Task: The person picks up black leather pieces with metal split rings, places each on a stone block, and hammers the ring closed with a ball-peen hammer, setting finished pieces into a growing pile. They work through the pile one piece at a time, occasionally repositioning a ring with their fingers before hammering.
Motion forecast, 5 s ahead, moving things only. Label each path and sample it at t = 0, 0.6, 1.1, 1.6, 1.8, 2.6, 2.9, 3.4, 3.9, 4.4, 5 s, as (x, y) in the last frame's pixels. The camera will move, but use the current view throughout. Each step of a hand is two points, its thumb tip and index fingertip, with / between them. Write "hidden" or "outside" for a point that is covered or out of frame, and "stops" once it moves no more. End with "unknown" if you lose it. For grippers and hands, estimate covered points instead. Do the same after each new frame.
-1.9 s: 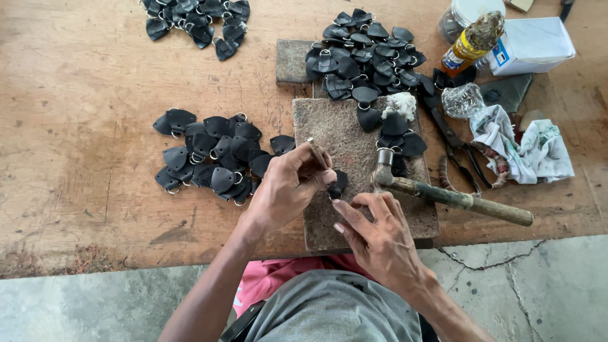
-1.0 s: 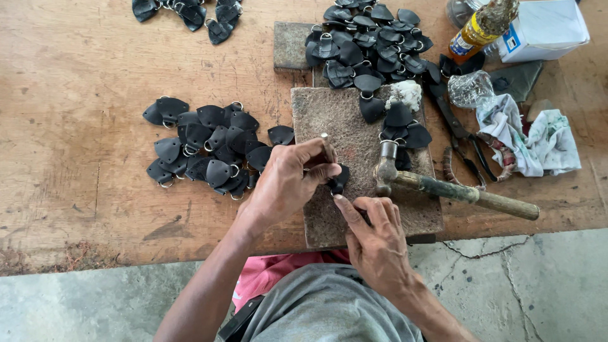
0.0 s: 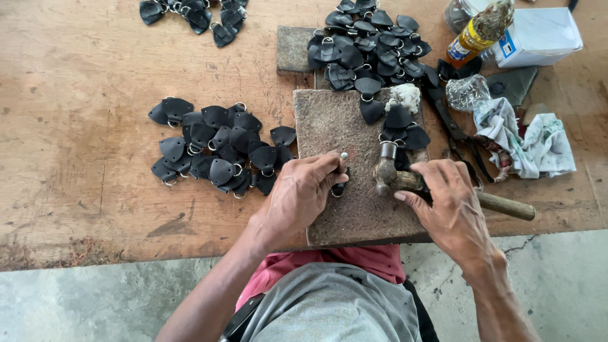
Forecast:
ball-peen hammer: (444, 189) (590, 167) outside (463, 151) outside (450, 179) (445, 179) stops
metal hole punch: (342, 168) (348, 165) (350, 161) (349, 163) (350, 166) (306, 164) (342, 177) (340, 167) (371, 81) (388, 55) (320, 171)
black leather piece with ring: (339, 183) (342, 181) (343, 180) (343, 180) (343, 182) (332, 175) (343, 196) (340, 197) stops
left hand: (343, 173)/(337, 172) (342, 173)/(345, 164) (341, 172)/(347, 161) (342, 176)/(346, 165) (340, 175)/(347, 162) (306, 162)/(317, 159) (329, 187)/(346, 182) (344, 177)/(336, 172) (376, 96)/(380, 94) (398, 71)/(386, 63) (332, 185)/(325, 175)
right hand: (401, 196)/(415, 168) (598, 172)/(561, 161) (591, 179)/(562, 142) (459, 176)/(452, 164) outside (416, 180)/(417, 148) (357, 209)/(356, 184) (343, 207)/(343, 198) (338, 207)/(340, 199) (338, 211)/(340, 198) (404, 173)/(416, 146)

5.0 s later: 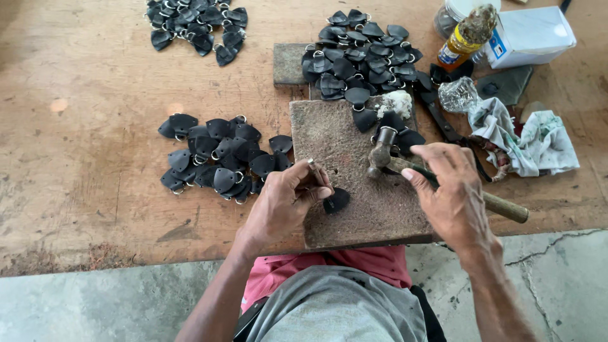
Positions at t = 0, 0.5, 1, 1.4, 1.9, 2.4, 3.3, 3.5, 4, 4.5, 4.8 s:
ball-peen hammer: (439, 181) (438, 181) (441, 174) (522, 202) (438, 212) (387, 194) (451, 212) (462, 217) (568, 277) (568, 198) (605, 221)
metal hole punch: (318, 178) (323, 181) (336, 195) (343, 199) (342, 199) (306, 178) (342, 174) (349, 181) (360, 186) (343, 173) (343, 177)
black leather piece with ring: (336, 199) (337, 200) (341, 199) (342, 193) (341, 190) (340, 193) (346, 195) (348, 196) (347, 183) (348, 194) (347, 195)
left hand: (330, 190)/(324, 182) (331, 195)/(323, 185) (327, 204)/(337, 192) (331, 210)/(340, 196) (335, 206)/(336, 198) (321, 186)/(314, 185) (352, 186)/(344, 181) (357, 190)/(348, 189) (352, 199)/(358, 187) (352, 190)/(346, 184) (351, 187)/(346, 183)
right hand: (404, 178)/(414, 150) (404, 189)/(415, 153) (419, 172)/(423, 163) (537, 221)/(503, 198) (423, 208)/(419, 206) (383, 172)/(370, 177) (440, 203)/(432, 197) (452, 206)/(442, 199) (549, 265)/(520, 228) (571, 217)/(542, 196) outside/(580, 243)

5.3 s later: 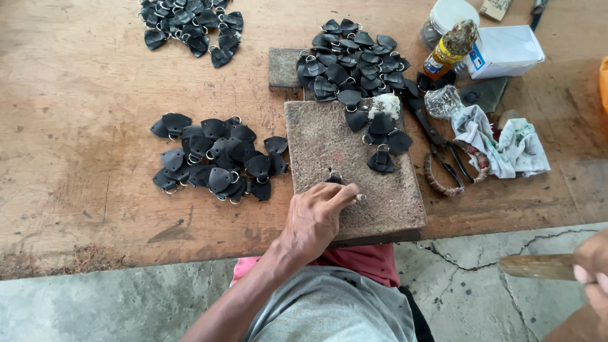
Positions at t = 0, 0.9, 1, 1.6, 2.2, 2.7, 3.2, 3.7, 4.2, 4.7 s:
ball-peen hammer: (575, 268) (418, 204) (414, 201) (414, 205) (414, 205) (414, 205) (414, 205) (415, 201) stops
metal hole punch: (355, 197) (335, 182) (327, 180) (284, 179) (270, 189) (295, 183) (289, 177) (324, 170) (282, 172) (315, 177)
black leather piece with ring: (335, 183) (337, 192) (329, 191) (278, 152) (247, 184) stops
black leather piece with ring: (356, 120) (356, 120) (356, 120) (354, 124) (327, 184) (336, 181) (336, 181) (332, 182) (335, 192) (335, 192)
left hand: (343, 200)/(356, 190) (341, 202)/(329, 177) (333, 201)/(317, 176) (276, 179)/(272, 165) (293, 190)/(275, 171) (313, 196)/(297, 157) (311, 192)/(295, 170) (337, 197)/(322, 165) (299, 181)/(293, 172) (326, 188)/(320, 182)
right hand: (574, 250)/(576, 233) (384, 213)/(375, 187) (380, 213)/(371, 187) (353, 143)/(364, 123) (324, 186)/(316, 179) (350, 189)/(345, 155) (397, 234)/(418, 182) (382, 212)/(390, 189) (386, 198)/(397, 181) (387, 199)/(398, 182)

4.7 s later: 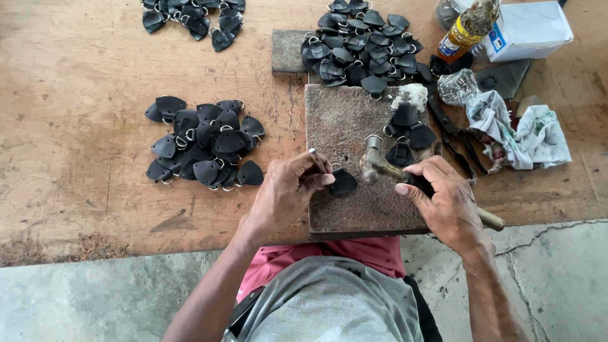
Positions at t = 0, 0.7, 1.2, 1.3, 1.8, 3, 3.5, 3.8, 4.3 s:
ball-peen hammer: (426, 188) (457, 183) (463, 188) (468, 186) (447, 190) (476, 187) (478, 191) (456, 173) (438, 155)
metal hole punch: (320, 165) (328, 170) (338, 172) (340, 170) (344, 178) (351, 166) (365, 170) (339, 150) (304, 181)
left hand: (332, 178)/(325, 171) (338, 182)/(333, 175) (339, 182)/(337, 178) (338, 182)/(338, 179) (337, 185)/(342, 178) (361, 175)/(352, 173) (350, 179)/(361, 172) (353, 162)/(340, 163) (323, 191)/(324, 187)
right hand: (396, 189)/(407, 171) (433, 179)/(430, 172) (450, 192)/(437, 181) (456, 192)/(440, 179) (438, 207)/(436, 190) (457, 192)/(450, 176) (469, 209)/(457, 209) (423, 173)/(421, 145) (394, 164)/(396, 131)

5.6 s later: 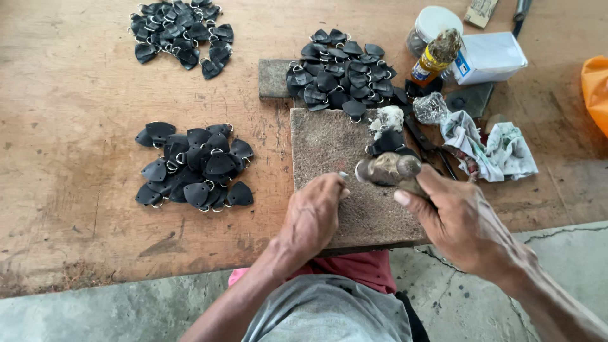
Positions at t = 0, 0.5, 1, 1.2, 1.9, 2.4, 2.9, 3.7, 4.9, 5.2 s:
ball-peen hammer: (432, 199) (414, 166) stops
metal hole punch: (342, 180) (291, 199) (341, 183) (348, 186) (269, 184) (285, 186) (295, 182) (317, 179) (316, 183) (324, 186)
black leather piece with ring: (328, 200) (328, 200) (343, 201) (345, 201) (321, 200) (321, 200) (322, 198) (326, 198) stops
black leather piece with ring: (381, 175) (381, 175) (381, 175) (381, 175) (381, 225) (386, 213) (390, 200) stops
left hand: (339, 188)/(337, 183) (303, 197)/(296, 194) (340, 216)/(335, 190) (338, 207)/(340, 193) (294, 197)/(278, 183) (299, 195)/(294, 192) (305, 188)/(303, 186) (325, 193)/(318, 186) (325, 194)/(319, 188) (323, 198)/(322, 194)
right hand: (401, 192)/(398, 175) (374, 176)/(353, 167) (418, 232)/(421, 240) (415, 247)/(408, 255) (379, 218)/(369, 205) (360, 191)/(365, 170) (333, 236)/(329, 214) (334, 236)/(328, 213) (369, 219)/(365, 213) (387, 179)/(393, 159)

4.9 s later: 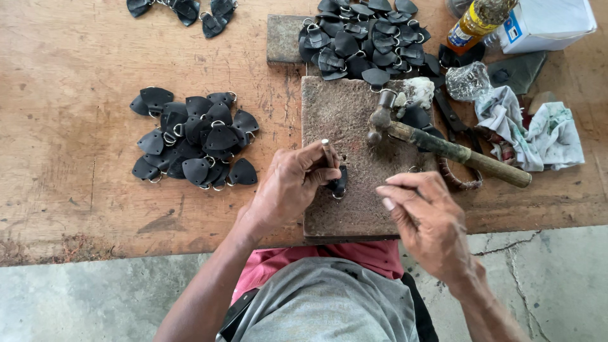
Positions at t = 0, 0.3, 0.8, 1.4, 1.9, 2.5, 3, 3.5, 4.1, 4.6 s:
ball-peen hammer: (442, 147) (443, 147) (448, 139) (502, 170) outside outside (521, 148) (451, 174) (421, 164) (417, 167)
metal hole punch: (330, 159) (338, 163) (339, 158) (338, 165) (352, 162) (359, 163) (358, 161) (348, 158) (307, 152) (338, 158)
black leather piece with ring: (338, 181) (339, 182) (341, 178) (344, 177) (345, 179) (348, 179) (347, 180) (346, 178) (334, 174) (343, 199)
left hand: (339, 172)/(332, 165) (336, 176)/(335, 172) (343, 173)/(336, 169) (343, 175)/(340, 169) (346, 172)/(347, 168) (348, 172)/(351, 166) (350, 174)/(351, 169) (346, 170)/(345, 165) (319, 163)/(324, 159) (344, 167)/(331, 166)
right hand: (386, 201)/(381, 194) (409, 157)/(418, 135) (415, 133)/(423, 132) (464, 179)/(461, 139) (568, 167)/(539, 161) outside/(582, 144) (498, 169)/(486, 145) (424, 182)/(429, 152) (387, 163)/(386, 132) (345, 220)/(340, 201)

